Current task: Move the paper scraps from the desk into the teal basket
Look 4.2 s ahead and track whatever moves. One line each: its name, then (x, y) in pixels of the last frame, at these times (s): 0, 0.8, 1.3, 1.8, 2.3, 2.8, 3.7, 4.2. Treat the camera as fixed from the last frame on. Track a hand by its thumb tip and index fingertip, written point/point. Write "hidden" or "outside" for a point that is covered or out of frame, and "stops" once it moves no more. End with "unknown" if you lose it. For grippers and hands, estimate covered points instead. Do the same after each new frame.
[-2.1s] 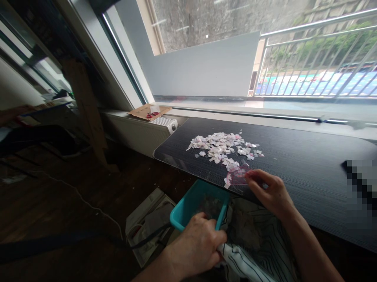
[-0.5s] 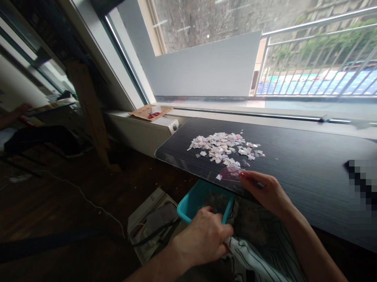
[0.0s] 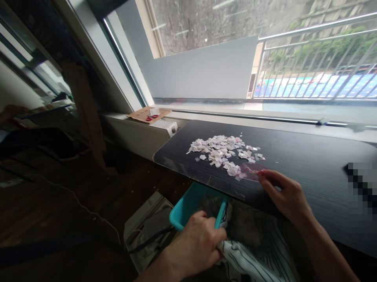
pink transparent protractor: (252, 172) (253, 171) (256, 174) (250, 174) (257, 178) (256, 172) (259, 180) (254, 188)
white striped cloth bag: (256, 246) (253, 247) (252, 248) (252, 248) (252, 247) (249, 245) stops
left hand: (220, 251)/(217, 247) (212, 251)/(213, 252) (212, 249)/(213, 251) (212, 246)/(215, 249) (212, 246)/(213, 248) (213, 244)/(214, 245) (211, 241)/(212, 243) (212, 241)/(213, 242)
right hand: (259, 180)/(256, 176) (263, 180)/(257, 176) (266, 179)/(261, 177) (261, 181)/(255, 178) (266, 181)/(262, 181) (265, 180)/(261, 177) (269, 183)/(265, 184) (266, 188)/(261, 189)

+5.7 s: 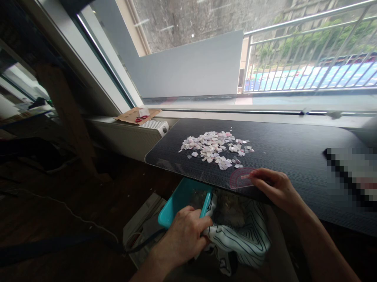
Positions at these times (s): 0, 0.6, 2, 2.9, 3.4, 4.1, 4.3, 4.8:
teal plastic basket: (186, 204) (185, 203) (201, 207) (204, 207) (209, 207) (204, 206) stops
pink transparent protractor: (242, 179) (239, 165) (248, 168) (239, 167) (233, 179) (240, 165) (238, 168) (237, 167)
white striped cloth bag: (239, 231) (238, 229) (257, 238) (260, 238) (264, 239) (261, 237) stops
left hand: (205, 232)/(206, 233) (201, 232)/(204, 234) (220, 254)/(219, 248) (224, 254)/(222, 247) (230, 252)/(228, 244) (226, 249)/(223, 242) stops
right hand: (253, 180)/(249, 181) (247, 166)/(244, 165) (257, 170)/(253, 170) (248, 173)/(245, 171) (243, 181)/(238, 181) (248, 171)/(245, 169) stops

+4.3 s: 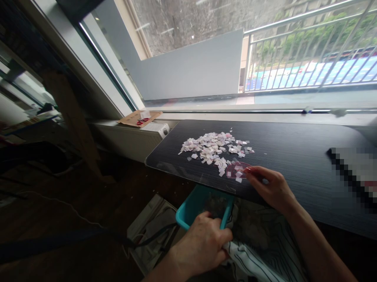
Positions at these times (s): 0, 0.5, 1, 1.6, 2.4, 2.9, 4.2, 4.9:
teal plastic basket: (205, 209) (205, 209) (205, 209) (206, 209) (206, 209) (207, 209) (188, 208) (183, 207)
pink transparent protractor: (237, 170) (237, 169) (236, 171) (236, 172) (233, 175) (232, 176) (248, 173) (237, 175)
white striped cloth bag: (262, 240) (262, 241) (262, 241) (263, 240) (263, 240) (263, 239) (241, 234) (234, 231)
left hand: (225, 252)/(223, 245) (225, 253)/(223, 245) (225, 253)/(223, 246) (226, 253)/(224, 246) (228, 253)/(224, 245) (228, 253)/(226, 245) (206, 238)/(208, 239) (200, 236)/(204, 237)
right hand: (247, 174)/(244, 172) (246, 174)/(243, 172) (246, 176)/(243, 174) (246, 177)/(242, 174) (244, 179)/(240, 176) (244, 181)/(239, 179) (259, 175)/(255, 176) (247, 178)/(243, 177)

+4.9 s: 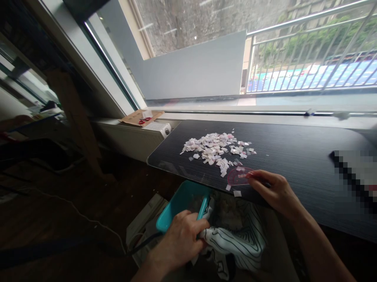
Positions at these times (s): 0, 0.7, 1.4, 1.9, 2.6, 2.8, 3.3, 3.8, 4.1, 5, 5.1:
teal plastic basket: (184, 207) (185, 206) (190, 208) (191, 209) (190, 206) (190, 207) (192, 208) (194, 209) (190, 211) (195, 222) (194, 219)
pink transparent protractor: (239, 176) (245, 184) (252, 160) (234, 160) (251, 163) (259, 164) (259, 170) (257, 161) (257, 165) (264, 176) (266, 174)
white striped cloth bag: (235, 232) (238, 232) (243, 235) (244, 234) (242, 231) (242, 234) (245, 237) (249, 237) (249, 247) (258, 272) (254, 263)
left hand: (201, 236)/(205, 237) (205, 236)/(207, 236) (207, 238)/(211, 239) (208, 239)/(209, 241) (205, 237)/(209, 239) (205, 237)/(210, 238) (207, 239)/(211, 241) (211, 245)/(212, 244) (207, 254)/(209, 253) (215, 272)/(220, 267) (215, 262)/(219, 259)
right hand: (249, 179)/(245, 178) (255, 182)/(252, 185) (260, 168)/(258, 164) (242, 167)/(238, 165) (259, 171)/(256, 169) (267, 171)/(265, 169) (269, 176)/(267, 174) (267, 166)/(265, 166) (268, 168)/(267, 170) (274, 180)/(271, 181) (276, 180)/(274, 179)

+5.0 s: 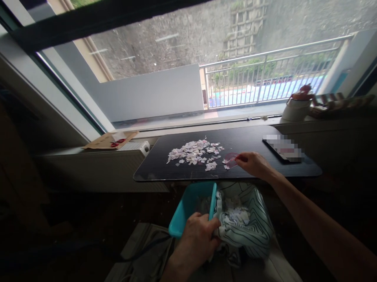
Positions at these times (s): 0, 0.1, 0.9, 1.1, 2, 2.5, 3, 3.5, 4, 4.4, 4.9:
pink transparent protractor: (231, 160) (231, 158) (234, 164) (235, 167) (216, 161) (214, 164) (213, 164) (212, 161) (207, 165) (213, 166) (218, 163)
white striped cloth bag: (242, 220) (238, 217) (235, 214) (234, 214) (234, 214) (238, 214) (242, 214) (241, 214) (235, 215) stops
left hand: (216, 235)/(218, 232) (214, 230)/(217, 227) (211, 227)/(213, 224) (210, 227)/(213, 224) (212, 227)/(213, 223) (216, 228)/(215, 225) (219, 230)/(217, 223) (218, 229)/(216, 224) (213, 230)/(212, 226) (214, 230)/(212, 224) (210, 228)/(211, 225)
right hand: (236, 160)/(236, 162) (237, 159)/(237, 161) (238, 164)/(238, 167) (240, 166)/(240, 170) (221, 162)/(220, 163) (220, 166)/(219, 166) (217, 168)/(216, 169) (215, 165)/(214, 166) (214, 167)/(212, 169) (219, 167)/(218, 168) (221, 163)/(221, 165)

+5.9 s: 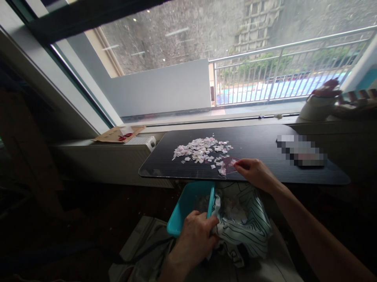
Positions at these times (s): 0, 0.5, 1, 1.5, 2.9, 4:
pink transparent protractor: (229, 165) (233, 164) (243, 164) (241, 168) (249, 156) (250, 162)
right hand: (236, 166)/(234, 168) (240, 165)/(238, 166) (249, 166)/(248, 168) (247, 169)/(245, 170) (252, 159)/(252, 160) (240, 167)/(240, 169)

